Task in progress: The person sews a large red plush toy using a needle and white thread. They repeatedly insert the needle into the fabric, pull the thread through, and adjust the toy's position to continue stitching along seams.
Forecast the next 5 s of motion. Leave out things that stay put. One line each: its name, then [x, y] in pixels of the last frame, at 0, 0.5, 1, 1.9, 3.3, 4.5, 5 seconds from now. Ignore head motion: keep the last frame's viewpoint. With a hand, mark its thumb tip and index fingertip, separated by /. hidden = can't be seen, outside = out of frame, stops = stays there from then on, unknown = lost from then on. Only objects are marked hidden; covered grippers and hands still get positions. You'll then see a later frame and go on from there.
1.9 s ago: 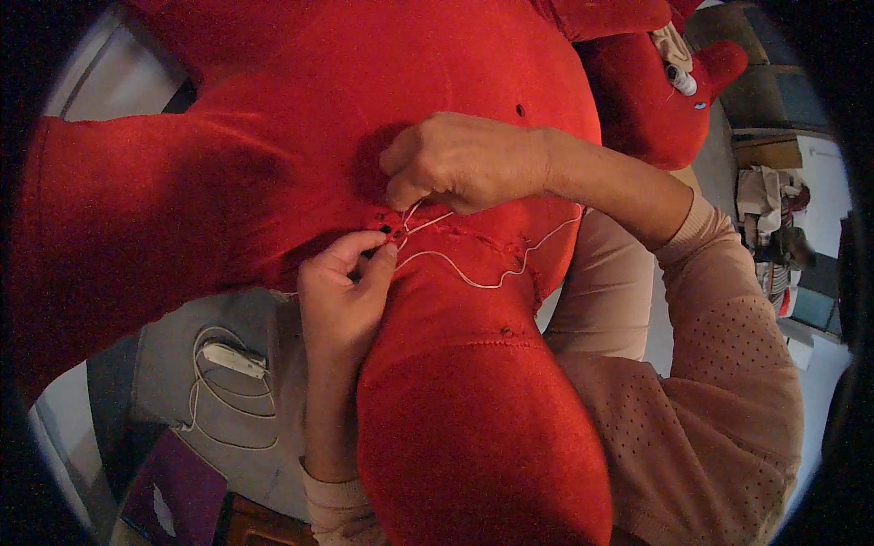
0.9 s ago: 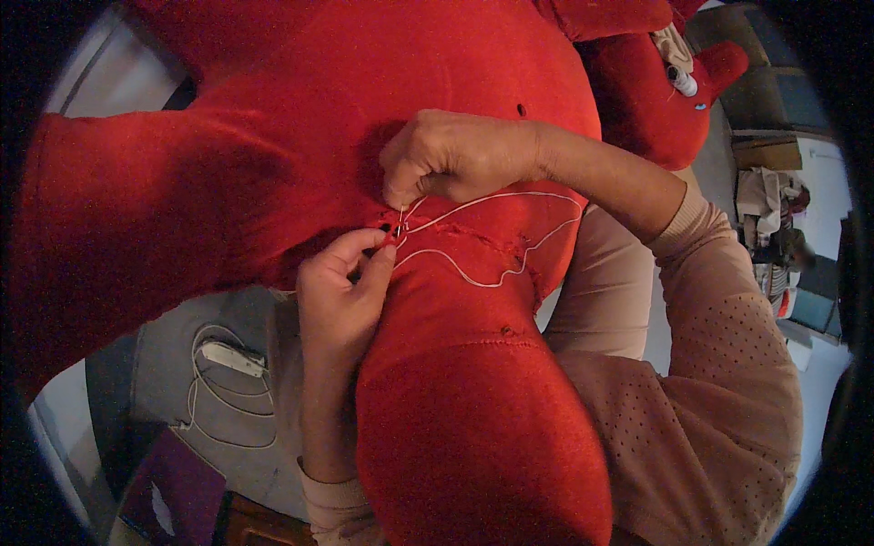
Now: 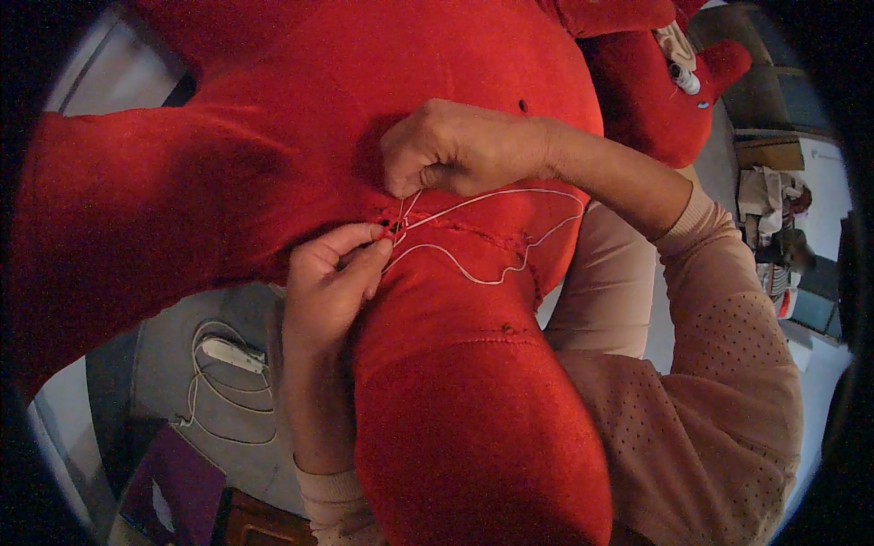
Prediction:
large red plush toy: [402, 201] [402, 201] [404, 201] [398, 204] [408, 177] stops
white thread: [494, 281] [495, 283] [496, 282] [488, 289] [456, 96] [366, 75] [395, 56]
left hand: [387, 244]/[391, 238] [385, 244]/[385, 238] [387, 246]/[386, 236] [393, 253]/[400, 251] [333, 212]/[349, 211] [331, 147]/[380, 134] [355, 138]/[374, 132]
right hand: [420, 187]/[415, 190] [426, 179]/[424, 179] [428, 185]/[424, 186] [421, 220]/[419, 215] unknown

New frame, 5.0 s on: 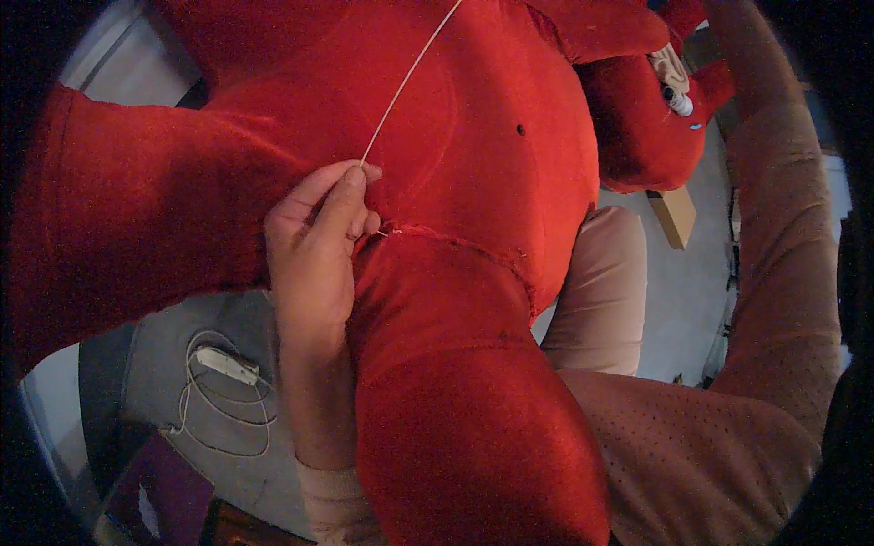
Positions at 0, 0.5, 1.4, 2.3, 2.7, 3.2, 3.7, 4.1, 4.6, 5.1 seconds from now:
large red plush toy: [403, 205] [403, 205] [407, 204] [415, 203] [415, 203] [417, 202] stops
sewing needle: hidden hidden [419, 240] [421, 245] [421, 244] [415, 243] [413, 247] [399, 243] [353, 202] [392, 246]
white thread: [396, 96] [433, 108] [491, 131] [496, 133] [494, 134] [494, 138] [493, 140] [491, 141] [484, 147] [479, 157]
left hand: [356, 172]/[374, 166] [350, 205]/[354, 198] [383, 256]/[376, 252] [385, 254]/[381, 250] [381, 254]/[379, 252] [382, 244]/[381, 239] [384, 243]/[391, 245] [390, 240]/[396, 244] [355, 211]/[371, 206] [371, 248]/[372, 236]

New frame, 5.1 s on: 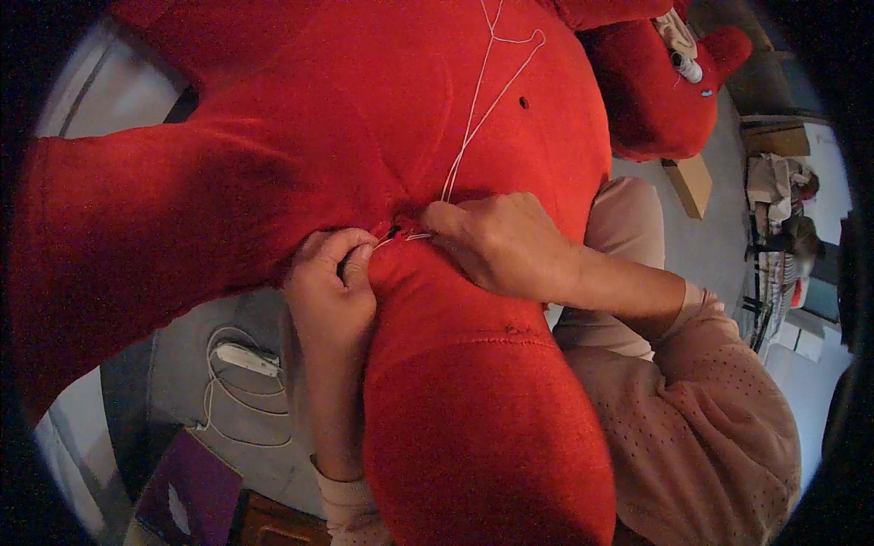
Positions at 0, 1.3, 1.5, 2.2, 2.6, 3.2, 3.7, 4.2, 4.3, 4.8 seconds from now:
sewing needle: [382, 243] [399, 229] [397, 229] [403, 222] [405, 220] [408, 216] [411, 214] [399, 225] [395, 228] [390, 229]
white thread: [464, 143] [469, 140] [468, 140] [469, 137] [468, 134] [473, 127] stops
left hand: [362, 248]/[362, 235] [380, 233]/[381, 226] [376, 234]/[380, 226] [385, 228]/[385, 222] [387, 223]/[388, 218] [390, 218]/[388, 214] [392, 225]/[393, 208] [384, 230]/[383, 216] [380, 232]/[378, 219] [369, 243]/[370, 237]
right hand: [445, 241]/[440, 226] [446, 235]/[445, 222] [446, 236]/[446, 222] [447, 229]/[452, 215] [438, 227]/[448, 212] [433, 215]/[426, 200] [437, 203]/[435, 197] [447, 181]/[442, 176] [445, 184]/[439, 177] [442, 188]/[439, 181]

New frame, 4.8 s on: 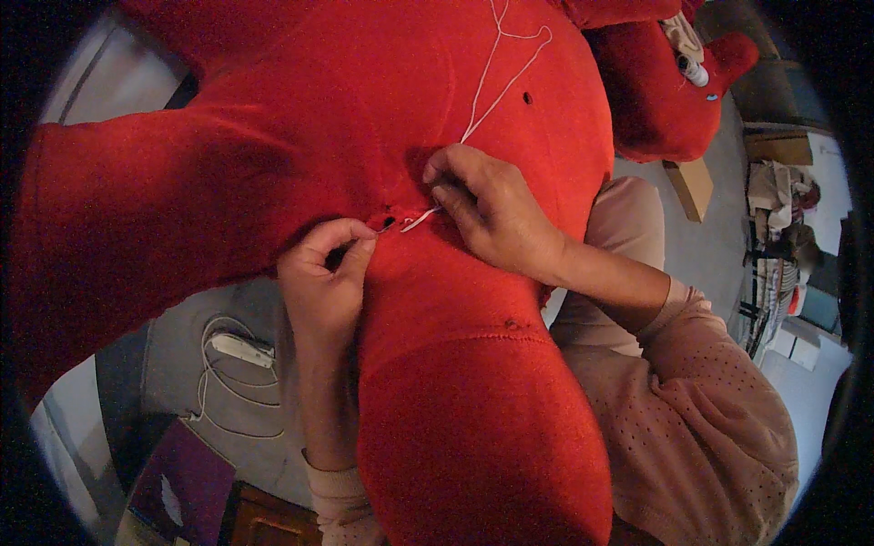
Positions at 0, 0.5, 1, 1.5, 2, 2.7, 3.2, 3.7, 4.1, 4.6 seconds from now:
large red plush toy: [406, 191] [406, 191] [405, 191] [404, 191] [407, 186] [408, 185] [413, 176] [417, 171] [404, 181] [404, 181]
sewing needle: [386, 228] [396, 221] [408, 215] [396, 219] [401, 216] [421, 205] [425, 198] [466, 96] hidden hidden
white thread: [472, 126] [472, 125] [469, 129] [472, 117] [476, 115] [489, 112] [491, 107] [461, 129] [457, 85] [445, 78]
left hand: [365, 241]/[366, 235] [376, 232]/[380, 229] [383, 228]/[387, 222] [377, 214]/[378, 201] [389, 221]/[387, 213] [396, 214]/[394, 203] [401, 206]/[398, 196] [381, 178]/[384, 161] [391, 180]/[413, 171] [336, 165]/[347, 147]
right hand: [440, 188]/[437, 181] [437, 192]/[434, 187] [436, 210]/[439, 205] [451, 173]/[457, 169] [436, 188]/[430, 176] [444, 201]/[442, 193] [433, 194]/[427, 189] [464, 82]/[458, 96] outside outside

